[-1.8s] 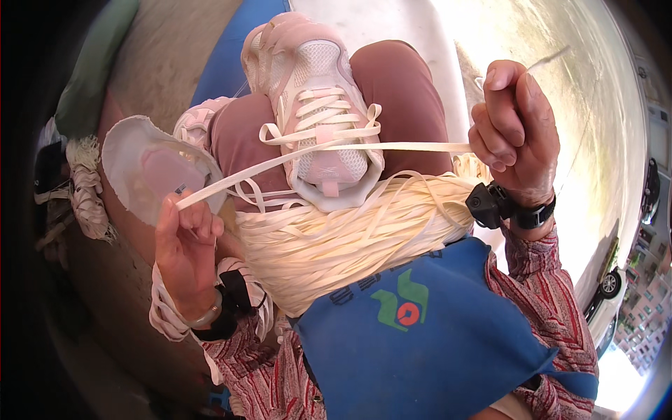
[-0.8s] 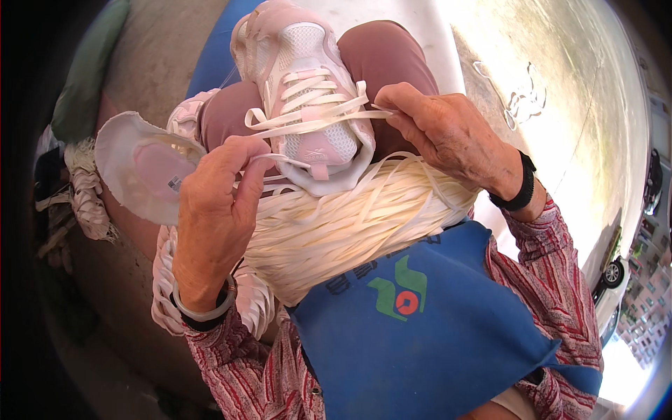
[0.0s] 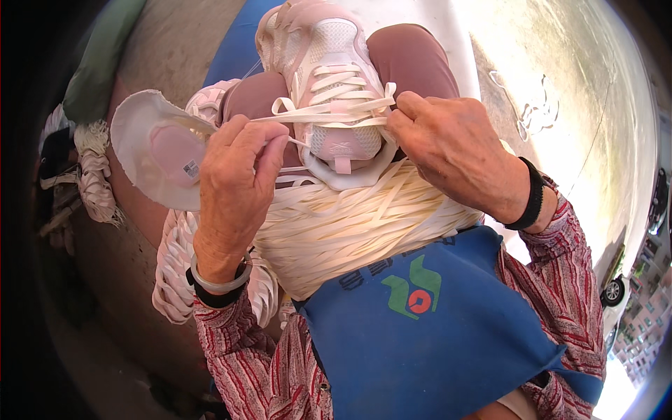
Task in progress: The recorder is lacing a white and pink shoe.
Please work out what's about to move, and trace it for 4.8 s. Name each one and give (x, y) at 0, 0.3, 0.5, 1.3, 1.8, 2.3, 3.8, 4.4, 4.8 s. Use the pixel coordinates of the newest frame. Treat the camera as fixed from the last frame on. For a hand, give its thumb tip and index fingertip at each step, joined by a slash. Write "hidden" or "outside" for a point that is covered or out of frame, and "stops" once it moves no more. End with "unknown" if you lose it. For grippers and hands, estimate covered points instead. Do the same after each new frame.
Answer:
flat white shoelace: (336, 113) (335, 112) (336, 115) (335, 117) (336, 120) (334, 114) (337, 105) (361, 103) (334, 104)
left hand: (282, 139)/(280, 133) (280, 136)/(279, 128) (279, 134)/(278, 128) (298, 137)/(295, 135) (302, 163)/(292, 139) (295, 151)/(308, 133) (372, 141)/(365, 133) (319, 44)/(321, 48) (276, 123)/(270, 119)
right hand: (410, 136)/(411, 129) (411, 132)/(404, 126) (410, 124)/(413, 123) (402, 122)/(404, 118) (396, 135)/(399, 128) (390, 130)/(392, 125) (400, 140)/(399, 135) (398, 109)/(396, 91) (383, 125)/(382, 92)

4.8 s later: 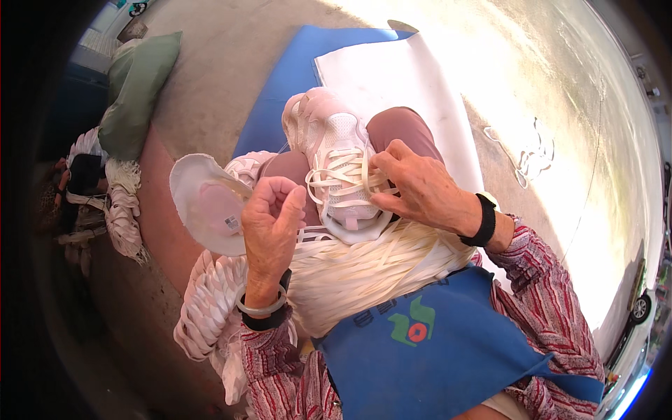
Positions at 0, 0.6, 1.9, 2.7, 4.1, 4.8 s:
white and pink shoe upper: (346, 178) (352, 173) (340, 179) (220, 211) (221, 236) (221, 236)
flat white shoelace: (342, 178) (333, 161) (327, 171) hidden hidden hidden
left hand: (302, 192)/(297, 189) (352, 191)/(345, 186) (365, 236)/(362, 234) (202, 230)/(200, 220) (307, 184)/(303, 169) (332, 204)/(312, 159)
right hand: (380, 192)/(377, 166) (350, 144)/(344, 132) (376, 122)/(352, 120) (358, 166)/(358, 147) (363, 184)/(338, 162) (377, 183)/(367, 150)

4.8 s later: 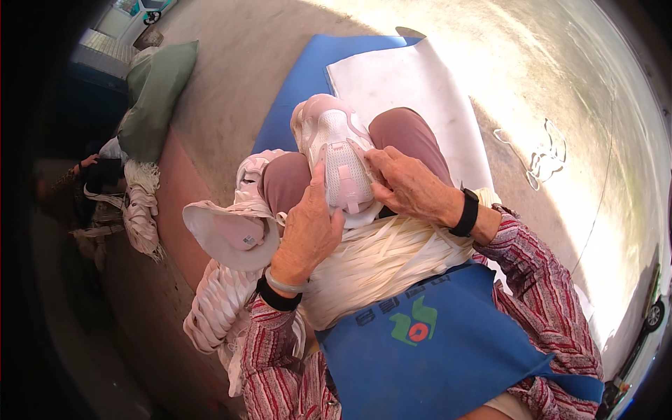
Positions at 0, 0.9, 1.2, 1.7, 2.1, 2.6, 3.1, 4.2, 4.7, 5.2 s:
flat white shoelace: hidden hidden hidden hidden (484, 201) (516, 180) (561, 218) (434, 201) (367, 160) (245, 151)
left hand: (335, 205)/(316, 163) (340, 212)/(321, 168) (382, 226)/(385, 221) (452, 257)/(469, 218) (455, 262)/(481, 227) (440, 260)/(467, 236) (440, 221)/(433, 171) (333, 169)/(353, 172) (200, 188)/(212, 190) (104, 237)/(118, 245)
right hand: (378, 185)/(369, 155) (387, 175)/(382, 159) (492, 193)/(488, 192) (492, 206)/(485, 200) (493, 208)/(486, 204) (545, 168)/(538, 162) (555, 82)/(548, 85) (509, 201)/(508, 197) (531, 111)/(521, 138) (416, 15)/(401, 33)

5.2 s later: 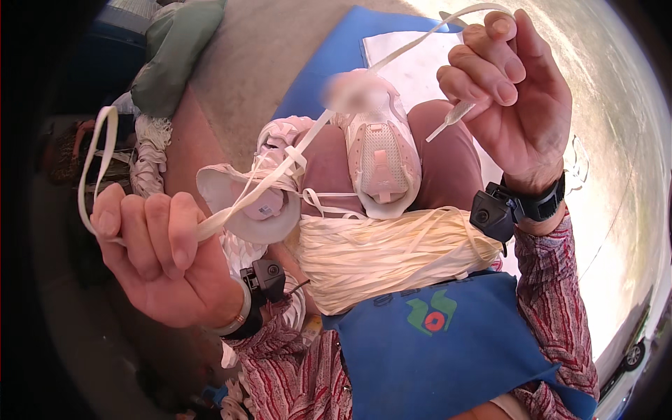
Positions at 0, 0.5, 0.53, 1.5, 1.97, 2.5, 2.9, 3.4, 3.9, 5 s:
flat white shoelace: (323, 119) (344, 130) (342, 131) (367, 146) (409, 193) (341, 186) (346, 188) (364, 197) stops
left hand: (102, 207)/(118, 221) (296, 199)/(304, 226) (298, 204)/(303, 227) (297, 184)/(297, 180) (364, 165)/(345, 179) (155, 162)/(174, 141) (296, 136)/(304, 111) (374, 136)/(370, 128) stops
right hand: (524, 18)/(518, 34) (450, 124)/(434, 118) (449, 126)/(436, 117) (480, 110)/(476, 113) (444, 128)/(442, 129) (409, 131)/(411, 128) (405, 128)/(407, 124) (397, 133)/(403, 127) stops

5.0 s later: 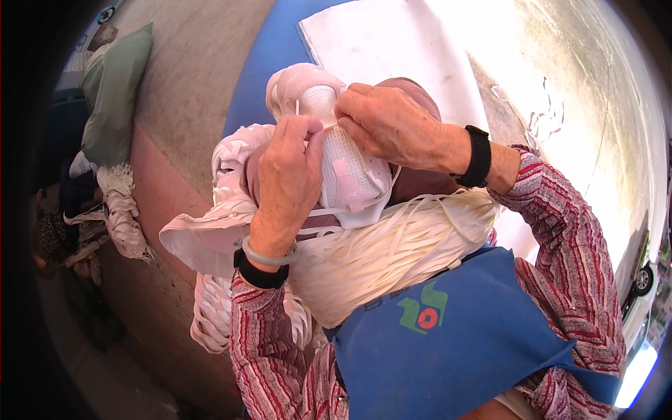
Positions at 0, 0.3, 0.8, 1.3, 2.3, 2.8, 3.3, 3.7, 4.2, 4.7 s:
white and pink shoe upper: (344, 160) (343, 162) (346, 163) (340, 168) (337, 163) (348, 176) (348, 176) (348, 176) (348, 176) (339, 160)
flat white shoelace: (328, 212) (327, 210) (330, 209) (323, 210) (302, 214) (295, 233) (311, 169) (318, 172) (306, 141) (270, 198)
left hand: (321, 135)/(316, 130) (322, 133)/(316, 127) (316, 149)/(307, 135) (313, 137)/(305, 129) (284, 155)/(281, 154) (258, 149)/(260, 136) (307, 148)/(300, 140) (314, 148)/(318, 144) (319, 153)/(326, 155) (219, 127)/(243, 120)
right hand: (344, 125)/(348, 117) (345, 125)/(349, 118) (351, 130)/(343, 118) (330, 132)/(318, 122) (323, 149)/(307, 132) (318, 240)/(315, 242) (317, 151)/(304, 150) (318, 156)/(310, 142) (321, 133)/(319, 138) (371, 177)/(374, 143)

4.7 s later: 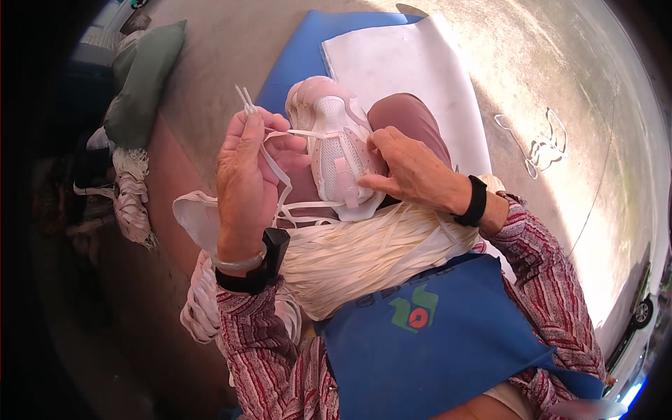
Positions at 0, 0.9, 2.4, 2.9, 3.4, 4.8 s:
flat white shoelace: (284, 174) (295, 167) (218, 175) (206, 216) (201, 208) (225, 226)
left hand: (252, 111)/(272, 109) (252, 105)/(270, 104) (56, 281)/(55, 287) (85, 364)/(81, 362) (86, 365)/(83, 362) (105, 368)/(103, 364)
right hand: (370, 177)/(376, 149) (347, 204)/(342, 195) (356, 193)/(350, 156) (360, 194)/(346, 182) (362, 190)/(351, 177) (355, 168)/(348, 158)

